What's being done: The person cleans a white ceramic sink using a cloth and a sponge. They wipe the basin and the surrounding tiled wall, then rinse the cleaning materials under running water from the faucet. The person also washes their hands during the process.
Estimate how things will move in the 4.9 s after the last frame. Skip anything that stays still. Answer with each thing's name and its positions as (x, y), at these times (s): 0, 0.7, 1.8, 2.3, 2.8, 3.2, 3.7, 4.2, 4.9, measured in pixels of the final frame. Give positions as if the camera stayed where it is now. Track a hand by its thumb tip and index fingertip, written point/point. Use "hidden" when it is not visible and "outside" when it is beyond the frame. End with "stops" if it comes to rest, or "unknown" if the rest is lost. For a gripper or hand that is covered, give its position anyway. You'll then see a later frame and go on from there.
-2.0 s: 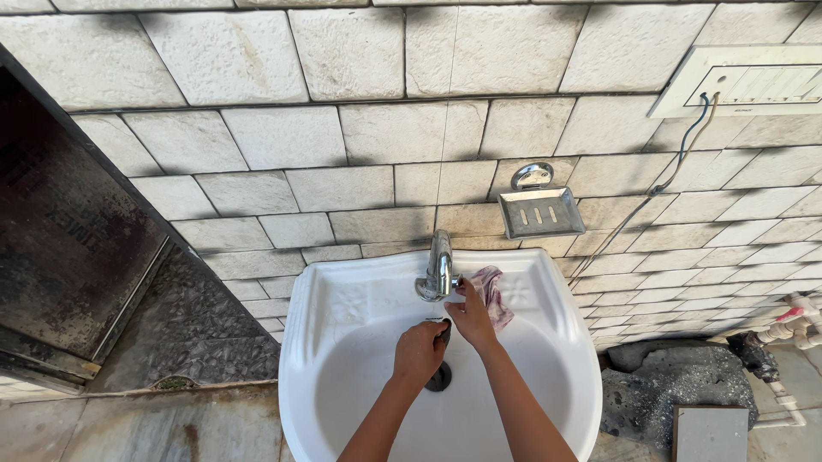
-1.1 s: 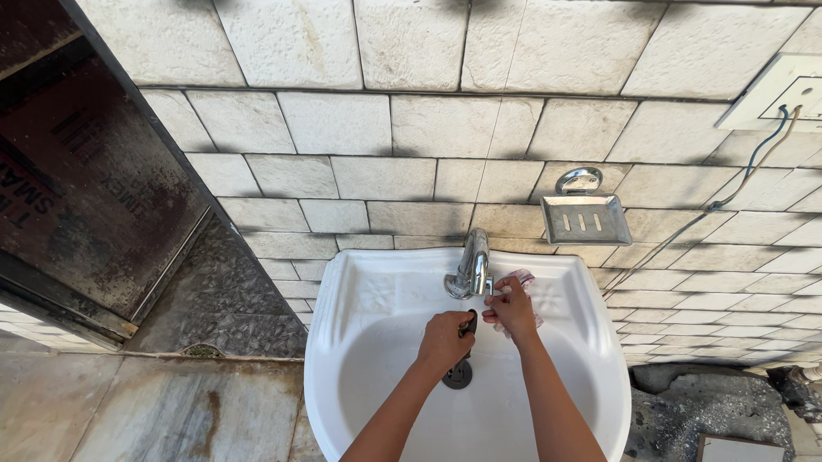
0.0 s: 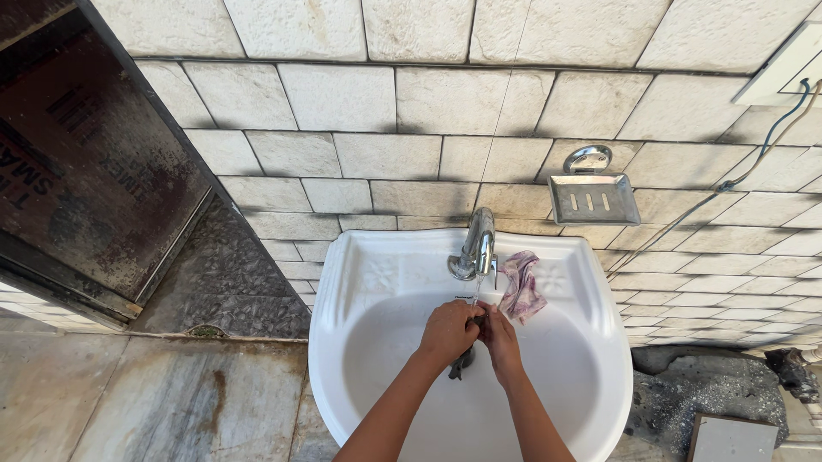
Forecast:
grey and black scrub sponge: (467, 344) (463, 353) (463, 343) (475, 316) (471, 329) (466, 341) (466, 340) (477, 323) (475, 329)
left hand: (471, 325)/(480, 318) (469, 321)/(467, 316) (461, 317)/(463, 297) (478, 324)/(483, 301) (461, 296)/(471, 296) (456, 332)/(437, 326) (463, 342)/(461, 305) (466, 330)/(474, 305) (464, 315)/(462, 312)
right hand: (494, 307)/(478, 304) (471, 324)/(460, 322) (466, 352)/(464, 353) (504, 316)/(494, 316) (489, 321)/(474, 319) (468, 333)/(469, 328) (478, 320)/(485, 307) (471, 328)/(479, 305) (466, 337)/(469, 325)

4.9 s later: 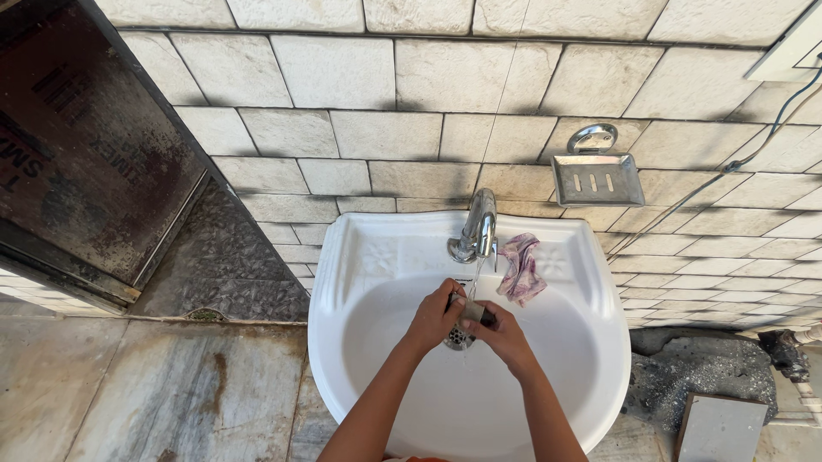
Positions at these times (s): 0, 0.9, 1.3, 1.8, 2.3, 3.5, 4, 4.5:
grey and black scrub sponge: (473, 313) (470, 366) (493, 353) (526, 335) (525, 315) (521, 324) (600, 189) (596, 181)
left hand: (462, 299)/(460, 296) (459, 358)/(464, 352) (487, 378)/(480, 376) (523, 332)/(515, 318) (515, 310)/(517, 298) (528, 297)/(516, 303) (524, 294)/(525, 286) (474, 295)/(478, 295)
right hand: (464, 321)/(467, 309) (472, 392)/(481, 380) (493, 356)/(494, 343) (531, 355)/(533, 318) (548, 316)/(536, 308) (520, 326)/(532, 296) (630, 178)/(643, 172) (524, 270)/(543, 257)

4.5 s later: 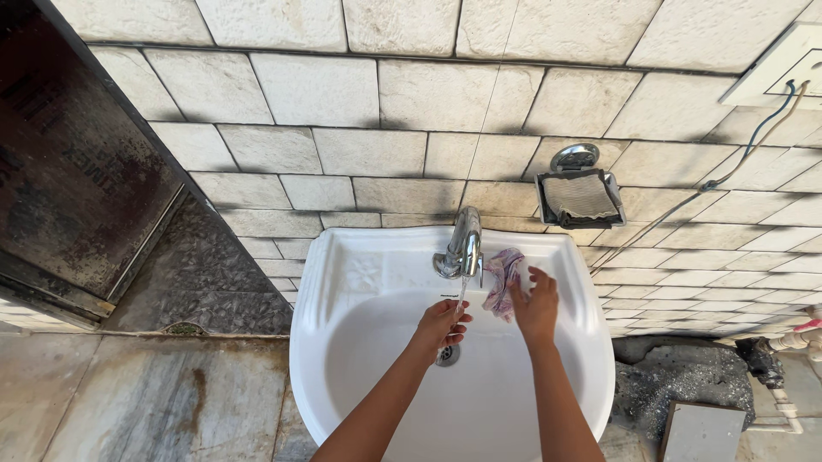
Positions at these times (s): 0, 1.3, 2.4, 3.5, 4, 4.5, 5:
purple and white cloth: (505, 282) (461, 301) (446, 331) (444, 336) (428, 331) (464, 304) (453, 316)
left hand: (462, 307)/(466, 307) (457, 296)/(467, 287) (434, 331)/(437, 315) (423, 321)/(422, 315) (477, 308)/(471, 315) (467, 295)/(462, 303) (433, 292)/(437, 277)
right hand: (511, 282)/(530, 270) (468, 305)/(465, 286) (483, 306)/(477, 312) (460, 333)/(462, 328) (477, 301)/(466, 311) (478, 282)/(467, 295) (469, 295)/(469, 293)

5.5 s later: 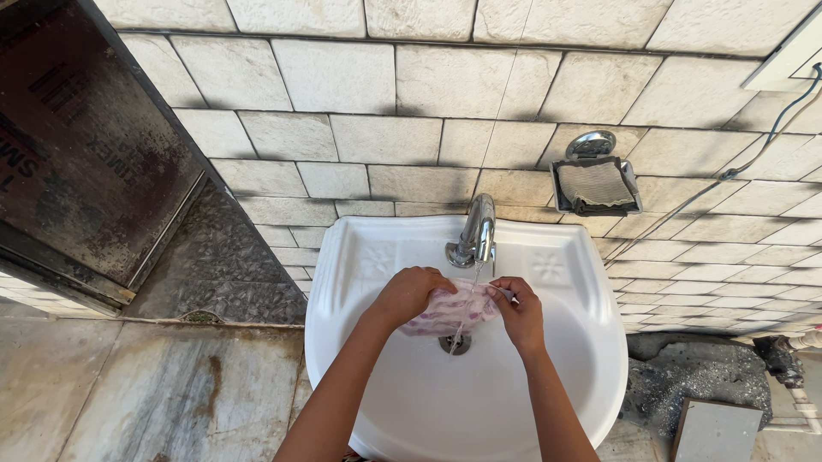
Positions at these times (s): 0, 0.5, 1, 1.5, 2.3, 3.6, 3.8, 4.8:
purple and white cloth: (453, 308) (461, 304) (487, 310) (461, 307) (471, 305) (464, 318) (460, 313) (470, 324)
left hand: (428, 291)/(451, 292) (457, 286)/(456, 263) (472, 312)/(496, 303) (452, 276)/(484, 266) (429, 295)/(437, 265) (458, 306)/(465, 294) (447, 305)/(444, 288) (464, 329)/(468, 305)
right hand: (491, 289)/(492, 287) (461, 303)/(462, 281) (475, 313)/(479, 286) (456, 341)/(452, 333) (514, 321)/(514, 318) (486, 312)/(473, 314) (482, 313)/(477, 308) (480, 342)/(489, 294)

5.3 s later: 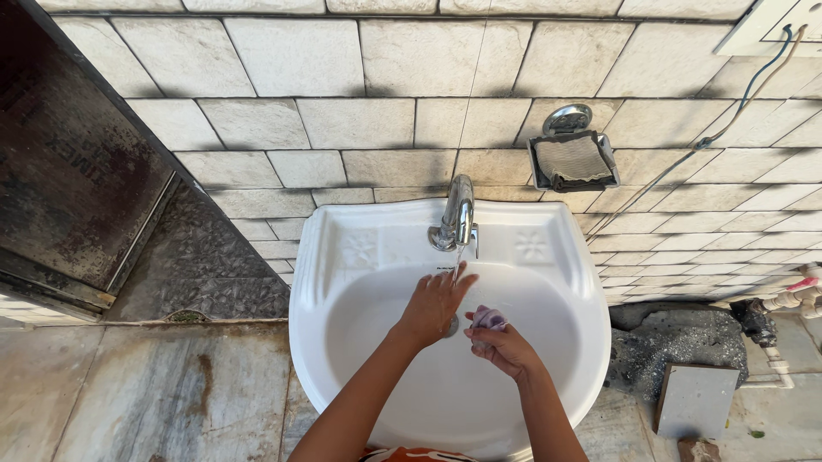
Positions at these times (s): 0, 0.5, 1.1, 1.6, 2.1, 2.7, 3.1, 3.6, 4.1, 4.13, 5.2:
purple and white cloth: (487, 322) (479, 342) (484, 326) (497, 310) (497, 313) (631, 204) (573, 156) stops
left hand: (449, 319)/(473, 286) (466, 341)/(469, 332) (476, 336)/(476, 314) (498, 335)/(504, 290) (485, 306)/(493, 303) (465, 311)/(469, 313) (448, 302)/(451, 304) (418, 272)/(448, 271) (430, 287)/(453, 290) (430, 289)/(453, 292) (425, 282)/(450, 283)
right hand: (470, 333)/(470, 319) (472, 354)/(477, 352) (475, 344)/(478, 310) (511, 319)/(508, 300) (530, 302)/(519, 302) (677, 186)/(653, 198) (534, 179)/(549, 157) (459, 282)/(449, 282) (460, 303)/(454, 299) stops

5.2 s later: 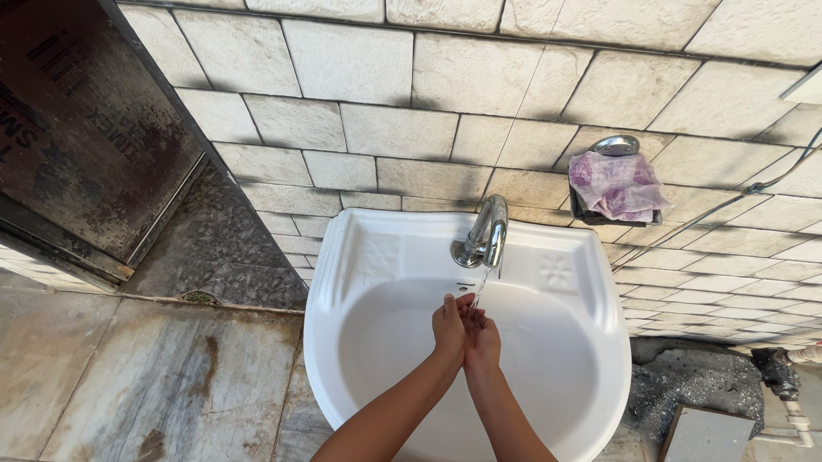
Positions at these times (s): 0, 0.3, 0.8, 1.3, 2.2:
left hand: (449, 296)/(474, 299) (450, 292)/(476, 299) (449, 243)/(467, 251) (418, 258)/(447, 252) (448, 271)/(476, 278)
right hand: (483, 318)/(478, 313) (483, 317)/(476, 311) (481, 264)/(471, 254) (465, 265)/(453, 260) (488, 297)/(478, 295)

